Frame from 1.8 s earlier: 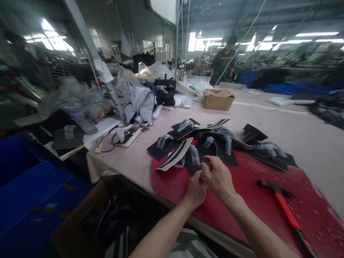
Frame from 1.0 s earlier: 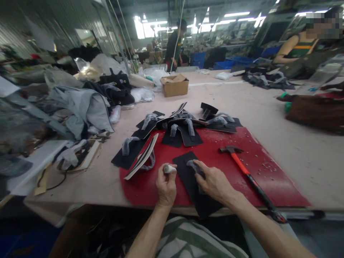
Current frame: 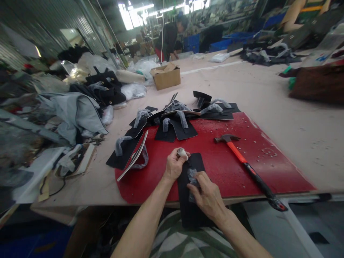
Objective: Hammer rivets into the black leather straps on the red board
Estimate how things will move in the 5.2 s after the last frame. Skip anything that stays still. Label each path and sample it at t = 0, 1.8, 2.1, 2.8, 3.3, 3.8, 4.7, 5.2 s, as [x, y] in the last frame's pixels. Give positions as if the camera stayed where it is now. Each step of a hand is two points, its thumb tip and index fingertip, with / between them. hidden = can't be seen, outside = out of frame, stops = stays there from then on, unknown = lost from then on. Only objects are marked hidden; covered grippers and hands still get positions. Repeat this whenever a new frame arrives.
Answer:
claw hammer with orange and black handle: [245, 163] hidden [224, 173] [239, 168] [239, 168] [239, 168] [238, 168] [227, 169]
metal rivet punch: [182, 153] [189, 158] [188, 160] [179, 151] [178, 151] [188, 152] [191, 156] [193, 155]
left hand: [188, 154]/[185, 151] [191, 162]/[193, 159] [191, 163]/[193, 159] [187, 154]/[184, 151] [185, 153]/[183, 148] [193, 155]/[193, 152] [195, 160]/[197, 156] [196, 160]/[198, 158]

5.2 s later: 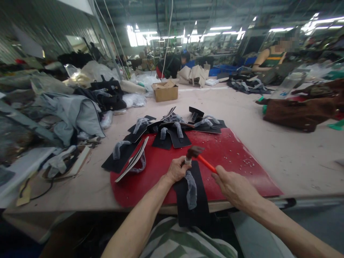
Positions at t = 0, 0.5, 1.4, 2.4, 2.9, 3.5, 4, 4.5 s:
claw hammer with orange and black handle: [216, 171] [217, 176] [229, 174] stops
metal rivet punch: [188, 161] [187, 164] [167, 159] [162, 165] [159, 168] [181, 155] [184, 158] [186, 156]
black leather panel with wrapped strap: [133, 161] [133, 161] [133, 161] [154, 153] [166, 149] [189, 190] [192, 187] [193, 185]
left hand: [190, 166]/[192, 164] [191, 167]/[192, 164] [171, 161]/[169, 159] unknown
right hand: [216, 173]/[221, 177] [215, 180]/[219, 185] [192, 178]/[188, 172] unknown

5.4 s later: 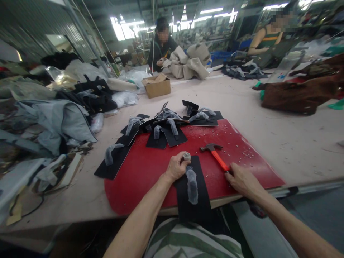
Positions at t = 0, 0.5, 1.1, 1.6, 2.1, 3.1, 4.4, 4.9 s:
claw hammer with orange and black handle: [227, 169] [221, 160] [222, 166] [229, 167] [229, 167] [229, 167] [224, 174] [206, 147]
metal rivet punch: [186, 157] [188, 156] [188, 157] [184, 155] [172, 154] [169, 155] [174, 159] [174, 158]
black leather panel with wrapped strap: [192, 188] [192, 188] [192, 188] [191, 188] [187, 184] [179, 188] [179, 191] [179, 191]
left hand: [189, 161]/[191, 158] [189, 160]/[191, 159] [190, 162]/[192, 159] [189, 157]/[188, 155] [179, 155]/[177, 153] [174, 156]/[173, 154] [176, 162]/[178, 159] [176, 163]/[178, 159]
right hand: [227, 171]/[229, 173] [220, 165]/[227, 171] [221, 171]/[225, 175] [194, 188]/[184, 184] [185, 178]/[188, 166] [173, 183]/[180, 186] [215, 167]/[218, 168] [201, 153]/[206, 156]

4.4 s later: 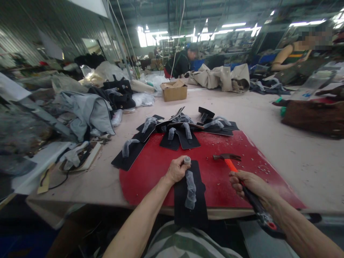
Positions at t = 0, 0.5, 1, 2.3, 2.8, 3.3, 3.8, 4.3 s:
claw hammer with orange and black handle: [241, 183] [230, 152] [225, 177] [172, 169] stops
metal rivet punch: [187, 161] [187, 161] [187, 162] hidden hidden [164, 165] [173, 160] [187, 159]
black leather panel with wrapped strap: [190, 193] [190, 193] [190, 193] outside hidden hidden hidden hidden
black leather panel with wrapped strap: [127, 153] [127, 153] [127, 153] [127, 153] [127, 153] [188, 160] [195, 194] [194, 193]
right hand: [230, 175]/[234, 177] [223, 158]/[226, 161] [222, 177]/[225, 184] [130, 164]/[127, 157] unknown

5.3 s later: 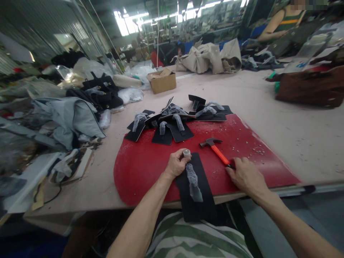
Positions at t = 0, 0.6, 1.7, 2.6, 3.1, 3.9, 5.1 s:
claw hammer with orange and black handle: [228, 164] [219, 164] [230, 164] [230, 164] [230, 164] [231, 173] [226, 162]
right hand: [229, 166]/[232, 163] [221, 165]/[228, 169] [196, 188]/[187, 188] [190, 176]/[195, 180] [191, 176]/[195, 179] [226, 169]/[227, 172] [223, 167]/[220, 159]

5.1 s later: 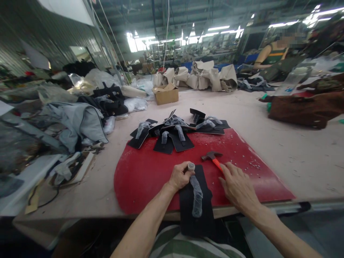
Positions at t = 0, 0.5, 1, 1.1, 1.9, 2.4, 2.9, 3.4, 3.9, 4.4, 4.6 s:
claw hammer with orange and black handle: [224, 173] [229, 175] [229, 175] [229, 175] [229, 175] [229, 175] [229, 175] [229, 175] [229, 175] [229, 175] [230, 180]
metal rivet punch: [191, 167] [163, 164] [167, 168] [168, 169] [174, 175] [170, 176] [172, 177] [186, 165] [186, 165] [188, 166] [188, 166]
black leather panel with wrapped strap: [196, 199] [189, 173] hidden hidden hidden hidden hidden hidden hidden hidden hidden
black leather panel with wrapped strap: [181, 138] [181, 138] [181, 138] [181, 138] [180, 138] [195, 183] [195, 192] [197, 194] [198, 193] [199, 198] [199, 198]
left hand: [193, 172]/[195, 169] [170, 164]/[167, 160] unknown
right hand: [220, 178]/[218, 170] [203, 166]/[199, 160] [131, 196]/[134, 175] [151, 182]/[153, 168] [176, 132]/[180, 123] [194, 176]/[193, 167] [192, 188]/[193, 187] [190, 187]/[191, 184] [190, 188]/[192, 185] [218, 178]/[220, 172] [232, 183]/[234, 186]

